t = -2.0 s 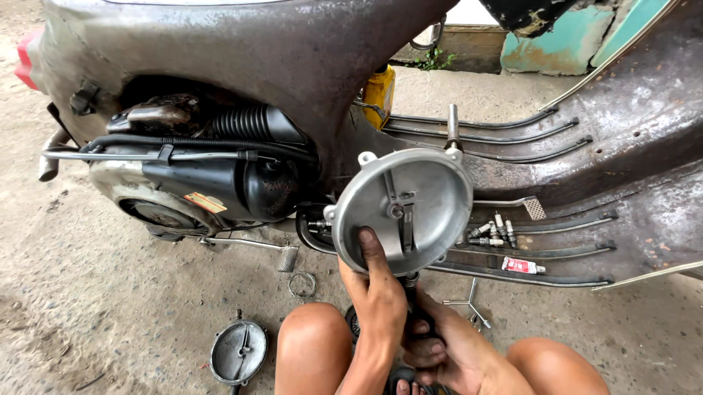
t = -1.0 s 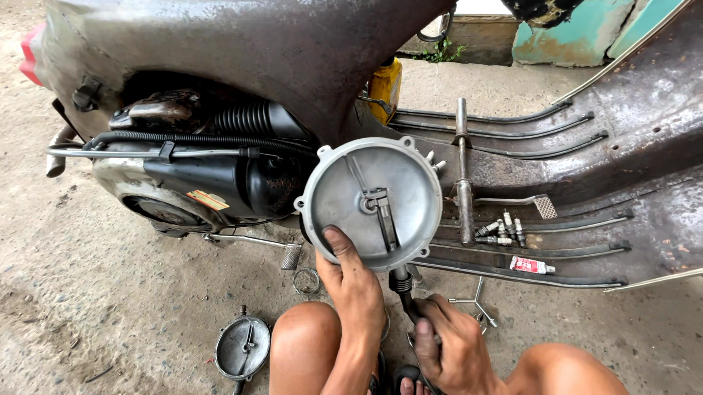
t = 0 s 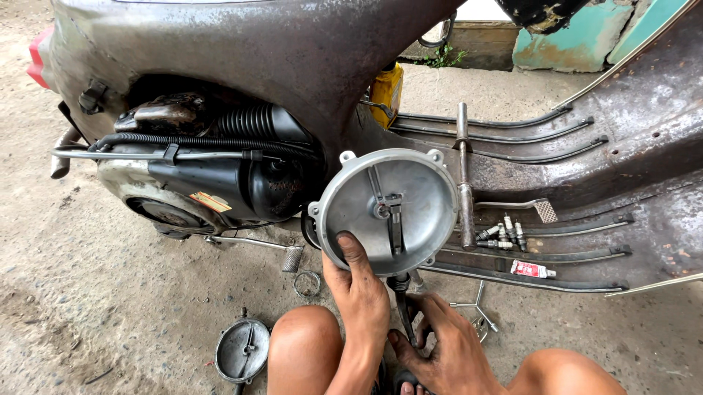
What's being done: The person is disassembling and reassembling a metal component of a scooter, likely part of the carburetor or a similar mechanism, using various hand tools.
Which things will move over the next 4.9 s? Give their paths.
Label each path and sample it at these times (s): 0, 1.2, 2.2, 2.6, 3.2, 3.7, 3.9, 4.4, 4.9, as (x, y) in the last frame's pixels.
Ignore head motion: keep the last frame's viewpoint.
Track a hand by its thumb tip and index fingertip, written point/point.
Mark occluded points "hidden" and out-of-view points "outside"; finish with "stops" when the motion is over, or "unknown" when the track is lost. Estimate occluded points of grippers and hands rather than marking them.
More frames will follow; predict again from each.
round silver clutch cover with spring lever: (387, 212) (432, 239) (434, 242) (432, 243) (432, 239) (449, 244) (458, 241) (456, 239) (409, 321)
left hand: (342, 238)/(348, 217) (385, 254)/(391, 241) (387, 251)/(396, 248) (380, 252)/(394, 244) (378, 243)/(384, 227) (398, 254)/(405, 231) (443, 296)/(443, 249) (446, 337)/(470, 267) (417, 294)/(412, 292)
right hand: (393, 335)/(401, 304) (441, 253)/(457, 238) (447, 250)/(446, 247) (447, 263)/(468, 244) (483, 253)/(478, 218) (510, 257)/(501, 230) (505, 249)/(485, 247) (452, 280)/(439, 285) (436, 327)/(413, 344)

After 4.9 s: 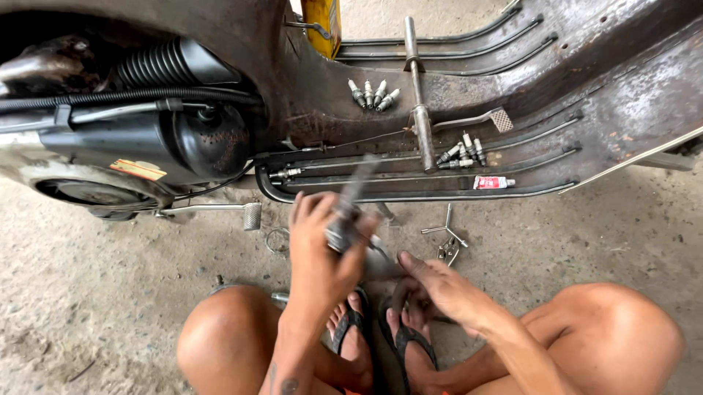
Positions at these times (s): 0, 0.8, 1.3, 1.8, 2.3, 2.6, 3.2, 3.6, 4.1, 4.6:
round silver clutch cover with spring lever: (368, 255) (379, 239) (325, 207) (322, 213) (322, 210) (324, 209) (320, 220) (381, 248) (396, 251) (395, 260)
black-handled pliers: hidden (409, 288) (496, 247) (417, 240) (582, 247) (560, 247) (488, 265) (459, 235) (483, 212) (477, 210)
left hand: (372, 227)/(367, 225) (399, 201)/(390, 222) (385, 198)/(377, 219) (384, 209)/(376, 217) (384, 200)/(373, 222) (384, 201)/(372, 225) (390, 200)/(374, 222) (341, 184)/(368, 194) (345, 184)/(386, 195) (348, 183)/(386, 214)
right hand: (399, 255)/(380, 276) (405, 300)/(421, 291) (486, 269)/(467, 261) (449, 281)/(437, 279) (519, 269)/(479, 261) (520, 282)/(484, 272) (464, 282)/(439, 279) (415, 256)/(427, 248) (439, 247)/(449, 232) (448, 241)/(442, 235)

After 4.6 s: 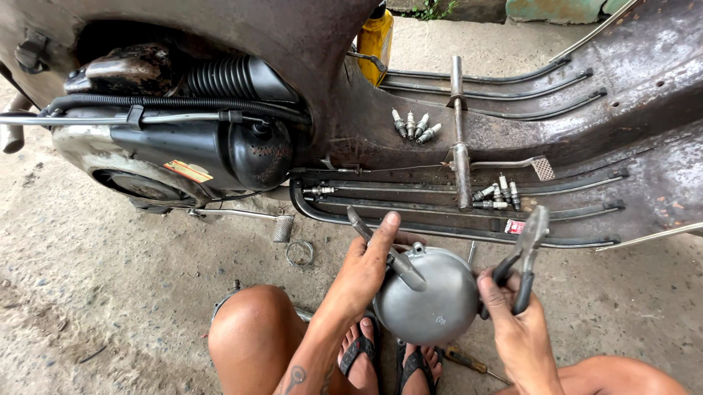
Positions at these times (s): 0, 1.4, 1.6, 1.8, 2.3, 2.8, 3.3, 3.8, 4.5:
round silver clutch cover with spring lever: (426, 295) (407, 299) (400, 294) (397, 298) (394, 302) (392, 307) (389, 307) (380, 312) (376, 337)
black-handled pliers: (521, 259) (461, 298) (458, 301) (446, 297) (447, 298) (446, 298) (440, 292) (430, 292) (429, 304)
left hand: (394, 214)/(425, 249) (378, 239)/(404, 258) (364, 230)/(396, 255) (368, 230)/(395, 259) (380, 233)/(399, 262) (381, 235)/(400, 267) (380, 232)/(397, 267) (377, 224)/(391, 265) (377, 247)/(383, 281)
right hand: (481, 284)/(474, 276) (509, 346)/(449, 294) (486, 346)/(449, 304) (485, 344)/(451, 305) (488, 331)/(447, 303) (492, 331)/(448, 304) (455, 319)/(449, 298) (427, 318)/(451, 303) (423, 312)/(444, 311)

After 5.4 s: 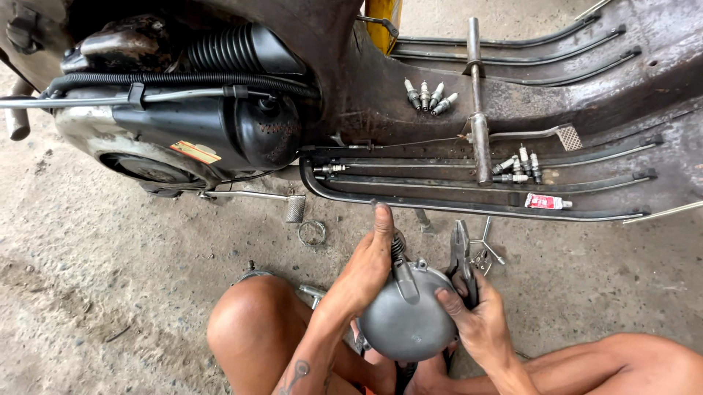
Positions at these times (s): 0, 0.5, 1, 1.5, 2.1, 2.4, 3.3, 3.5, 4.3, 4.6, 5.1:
round silver clutch cover with spring lever: (409, 313) (411, 308) (412, 308) (393, 284) (411, 299) (405, 303) (413, 267) (457, 268) (469, 293) (467, 275) (453, 273)
black-handled pliers: (462, 269) (475, 265) (464, 262) (467, 291) (473, 302) (492, 263) (418, 205) stops
left hand: (382, 207)/(392, 232) (416, 275)/(428, 253) (419, 258)/(434, 246) (415, 251)/(417, 241) (408, 252)/(430, 240) (387, 244)/(406, 237) (337, 232)/(361, 216) (338, 239)/(362, 246) (354, 252)/(365, 257) (353, 222)/(361, 213) (355, 216)/(345, 254)
right hand: (443, 290)/(457, 290) (455, 275)/(473, 291) (452, 261)/(443, 257) (476, 306)/(460, 302) (479, 337)/(459, 326) (482, 273)/(473, 266) (485, 231)/(442, 230) (526, 241)/(507, 245) (533, 247)/(513, 270) (530, 235)/(503, 259) (491, 218)/(482, 251)

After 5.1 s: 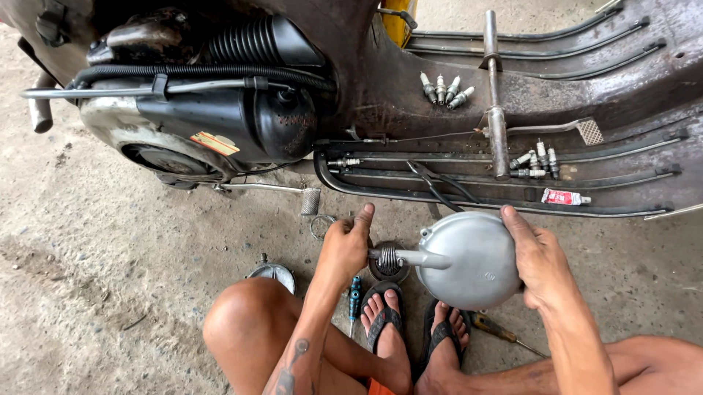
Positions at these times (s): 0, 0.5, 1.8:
round silver clutch cover with spring lever: (470, 260) (475, 260) (397, 204)
left hand: (372, 202)/(361, 240) (372, 206)/(364, 242) (379, 219)/(385, 207)
right hand: (508, 206)/(498, 239) (513, 206)/(502, 237) (378, 319)/(374, 306)

